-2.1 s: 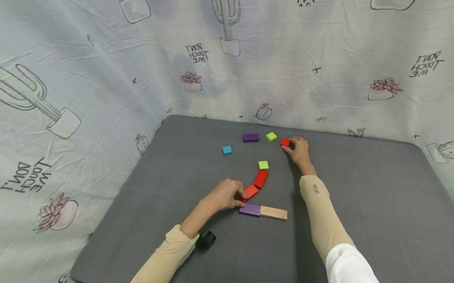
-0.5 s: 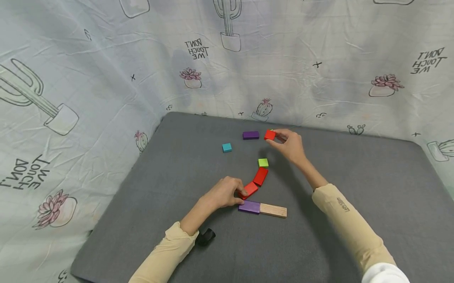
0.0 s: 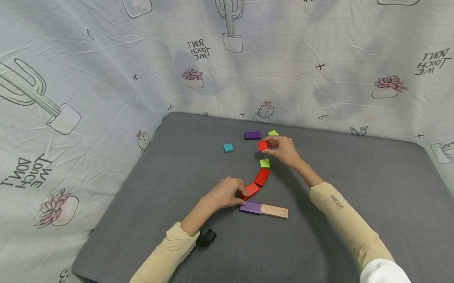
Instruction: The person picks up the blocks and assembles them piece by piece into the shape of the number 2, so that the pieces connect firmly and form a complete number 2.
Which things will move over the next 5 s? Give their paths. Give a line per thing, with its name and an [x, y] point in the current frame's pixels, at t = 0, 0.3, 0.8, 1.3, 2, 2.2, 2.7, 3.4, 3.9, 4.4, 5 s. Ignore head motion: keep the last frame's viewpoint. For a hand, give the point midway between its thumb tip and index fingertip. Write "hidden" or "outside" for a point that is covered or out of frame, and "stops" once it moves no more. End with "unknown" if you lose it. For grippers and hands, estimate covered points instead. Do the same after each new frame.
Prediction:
small red block: [262, 145] [261, 151] [257, 152] stops
small lime green block: [273, 134] [273, 134] [273, 134] [273, 134] [273, 134] [273, 134] [273, 134] [272, 133] [265, 135] [257, 141] [251, 147]
right hand: [261, 147] [259, 150] [257, 152] [258, 153] [260, 151] [264, 144] [270, 133] [271, 135] [264, 137] [256, 143] [250, 148]

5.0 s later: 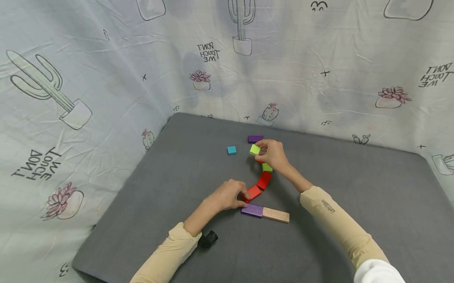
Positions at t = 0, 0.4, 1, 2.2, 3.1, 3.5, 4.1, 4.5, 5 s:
right hand: [254, 151] [251, 153] [250, 154] [252, 156] [253, 155] [253, 155] [257, 138] [262, 138] [259, 134]

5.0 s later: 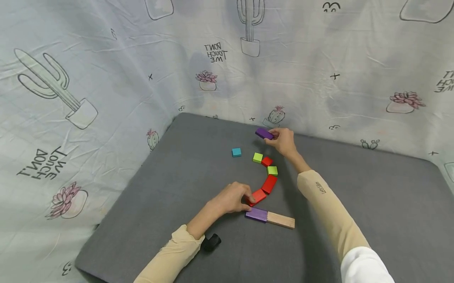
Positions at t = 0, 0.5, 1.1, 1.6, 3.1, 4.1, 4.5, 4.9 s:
dark purple rectangular block: [265, 134] [252, 139] [242, 146] [238, 158] [244, 159] stops
right hand: [265, 136] [253, 141] [243, 150] [238, 160] [244, 160] [244, 149] [233, 149] [234, 152]

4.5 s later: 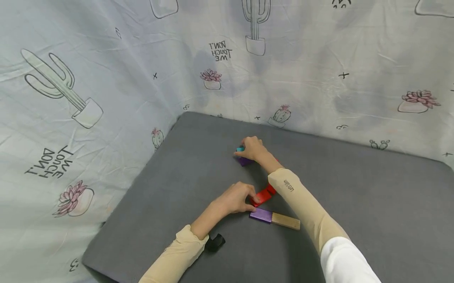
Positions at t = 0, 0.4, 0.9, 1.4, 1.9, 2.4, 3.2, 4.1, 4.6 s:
small cyan block: [240, 149] [240, 148] [245, 139] [246, 137] [248, 144] [246, 156] [243, 166] [240, 167] [239, 167]
right hand: [236, 149] [238, 152] [242, 139] [242, 137] [242, 144] [239, 157] [238, 167] [235, 168] [235, 168]

